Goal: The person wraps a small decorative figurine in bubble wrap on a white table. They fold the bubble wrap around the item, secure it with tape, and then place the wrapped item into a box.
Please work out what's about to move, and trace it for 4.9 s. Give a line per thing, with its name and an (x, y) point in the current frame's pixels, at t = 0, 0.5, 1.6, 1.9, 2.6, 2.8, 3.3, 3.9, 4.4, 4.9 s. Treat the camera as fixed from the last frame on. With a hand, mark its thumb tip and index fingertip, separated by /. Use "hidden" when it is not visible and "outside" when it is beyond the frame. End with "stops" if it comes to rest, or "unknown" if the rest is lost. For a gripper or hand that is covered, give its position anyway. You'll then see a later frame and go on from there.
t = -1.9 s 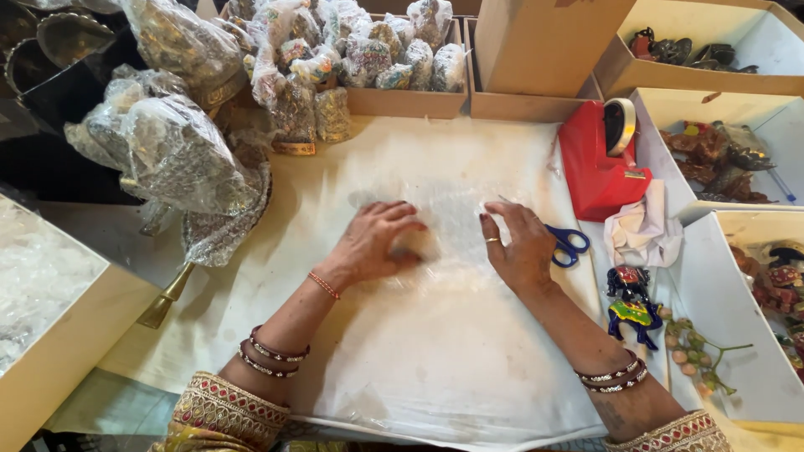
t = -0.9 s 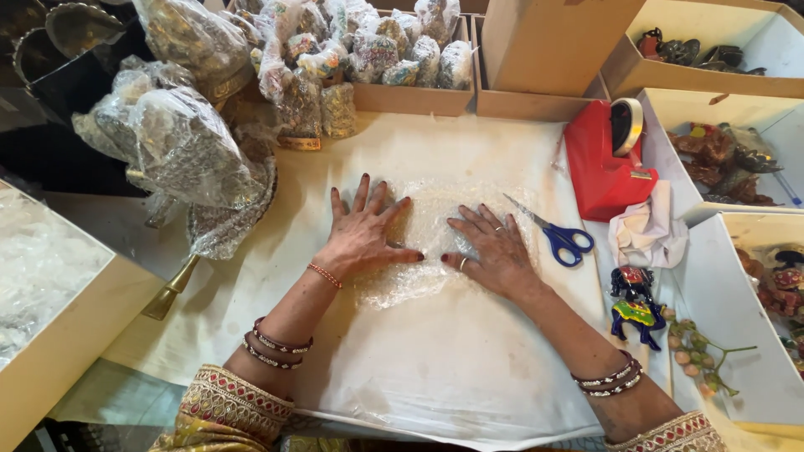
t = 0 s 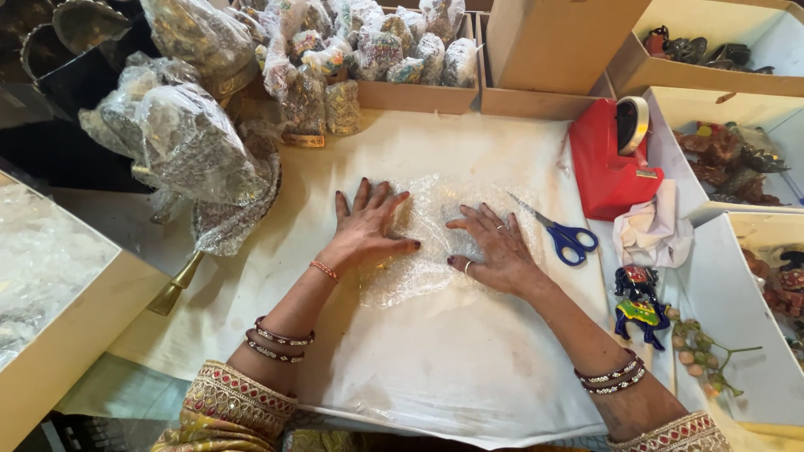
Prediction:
left hand: (418, 252)/(405, 194) (422, 253)/(408, 195) (422, 256)/(407, 195) (422, 255)/(404, 196) (427, 243)/(433, 210) (426, 247)/(429, 217) (437, 250)/(429, 228) (423, 231)/(418, 202) (424, 237)/(415, 213) (431, 236)/(415, 208)
right hand: (450, 265)/(450, 228) (449, 259)/(454, 226) (451, 258)/(453, 234) (453, 256)/(455, 228) (463, 249)/(463, 235) (459, 260)/(459, 245) (458, 261)/(459, 243) (470, 246)/(475, 219) stops

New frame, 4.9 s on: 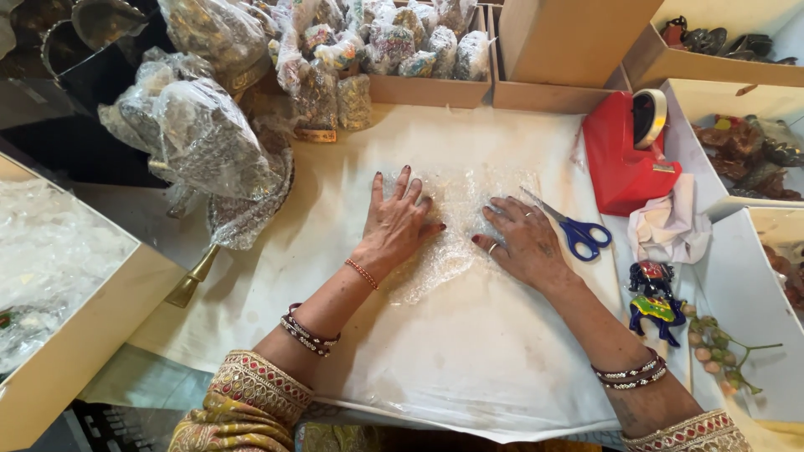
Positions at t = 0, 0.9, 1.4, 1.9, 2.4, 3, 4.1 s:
left hand: (441, 229)/(425, 201) (419, 203)/(418, 181) (420, 218)/(419, 201) (420, 223)/(422, 198) (416, 209)/(427, 189) (464, 259)/(461, 226) (456, 254)/(459, 224)
right hand: (478, 241)/(486, 210) (499, 218)/(507, 199) (491, 230)/(498, 223) (491, 230)/(497, 222) (507, 218)/(505, 210) (499, 225)/(500, 216) (499, 220)/(505, 201)

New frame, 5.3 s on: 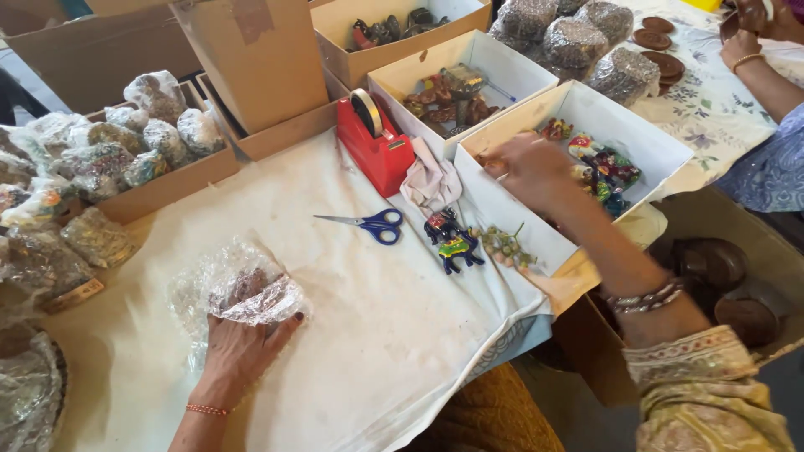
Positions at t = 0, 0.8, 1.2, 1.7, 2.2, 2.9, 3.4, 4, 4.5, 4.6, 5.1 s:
clear bubble wrap sheet: (239, 291) (241, 297) (235, 298) (248, 285) (272, 273) (272, 294) (256, 289) (268, 296) (273, 286) (275, 285) (260, 279)
painted peacock figurine: hidden hidden (416, 207) (210, 368) (318, 188) (268, 276) (267, 268) (263, 273) (276, 248) (272, 256) (274, 268)
left hand: (296, 320)/(277, 278) (298, 322)/(285, 284) (293, 324)/(273, 284) (296, 320)/(292, 285) (297, 311)/(284, 276) (204, 284)/(196, 264) (307, 325)/(292, 322) (220, 289)/(221, 279) (278, 312)/(215, 261) (277, 314)/(207, 256) (305, 340)/(283, 323)
right hand: (488, 173)/(492, 158) (618, 156)/(624, 139) (457, 211)/(441, 217) (246, 365)/(214, 363) (331, 203)/(327, 191) (296, 272)/(284, 266) (298, 267)/(289, 259) (292, 270)/(280, 260) (301, 247)/(296, 240) (300, 247)/(293, 242) (289, 255)/(279, 249)

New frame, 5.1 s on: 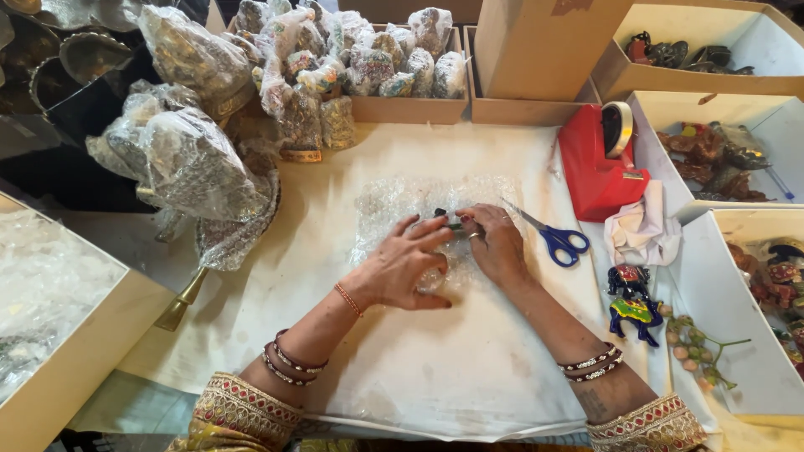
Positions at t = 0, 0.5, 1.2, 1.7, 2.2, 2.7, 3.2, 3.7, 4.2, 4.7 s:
clear bubble wrap sheet: (436, 226) (433, 226) (433, 219) (435, 214) (442, 214) (449, 211) (442, 217) (440, 219) (442, 220) (442, 227)
left hand: (447, 299)/(437, 273) (427, 233)/(428, 229) (391, 233)/(393, 232) (389, 218)/(381, 216) (412, 220)/(428, 200) (428, 249)/(446, 220) (434, 253)/(445, 216) (415, 209)/(424, 190) (429, 195)/(428, 190) (436, 243)/(437, 239)
right hand: (466, 220)/(459, 210) (443, 261)/(446, 225) (467, 228)/(466, 216) (474, 213)/(473, 211) (476, 216)/(481, 212) (512, 203)/(519, 200) (459, 234)/(456, 222) (462, 235)/(446, 223) (467, 237)/(447, 225) (472, 244)/(455, 232)

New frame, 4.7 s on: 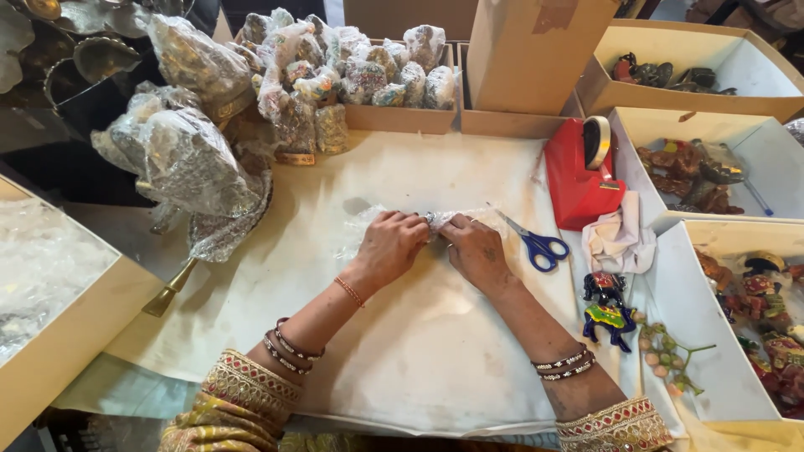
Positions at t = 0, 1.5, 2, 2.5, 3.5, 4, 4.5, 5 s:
clear bubble wrap sheet: (427, 226) (409, 229) (432, 180) (412, 198) (398, 207) (408, 199) (404, 198) (402, 200)
painted peacock figurine: (430, 222) (421, 228) (446, 215) (431, 229) (407, 232) (419, 224) stops
left hand: (421, 240)/(422, 237) (363, 251)/(362, 244) (391, 217)/(389, 193) (423, 224)/(426, 216) (413, 223)/(413, 237) (417, 227)/(424, 225) (419, 226)/(420, 226) (418, 231)/(431, 215)
right hand: (455, 243)/(439, 231) (450, 234)/(442, 225) (464, 230)/(458, 214) (443, 235)/(438, 229) (422, 244)/(420, 232) (437, 231)/(433, 223) stops

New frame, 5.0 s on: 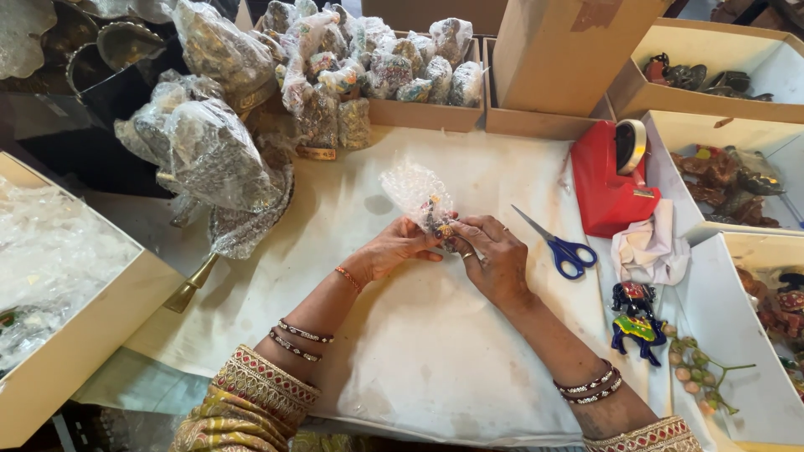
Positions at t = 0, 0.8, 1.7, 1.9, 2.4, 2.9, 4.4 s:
clear bubble wrap sheet: (423, 203) (425, 201) (405, 184) (416, 188) (463, 228) (463, 231) (435, 212)
painted peacock figurine: (441, 223) (441, 224) (421, 199) (431, 211) (460, 201) (460, 203) (459, 224)
left hand: (439, 236)/(452, 219) (446, 233)/(451, 226) (406, 196)/(416, 188) (421, 209)/(429, 200) (445, 245)/(470, 233) (447, 246)/(469, 233) (448, 237)/(452, 223)
right hand: (456, 239)/(455, 222) (458, 235)/(459, 224) (486, 218)/(485, 212) (485, 219)/(483, 213) (487, 222)/(485, 213) (485, 224)/(484, 214) (478, 232)/(479, 213)

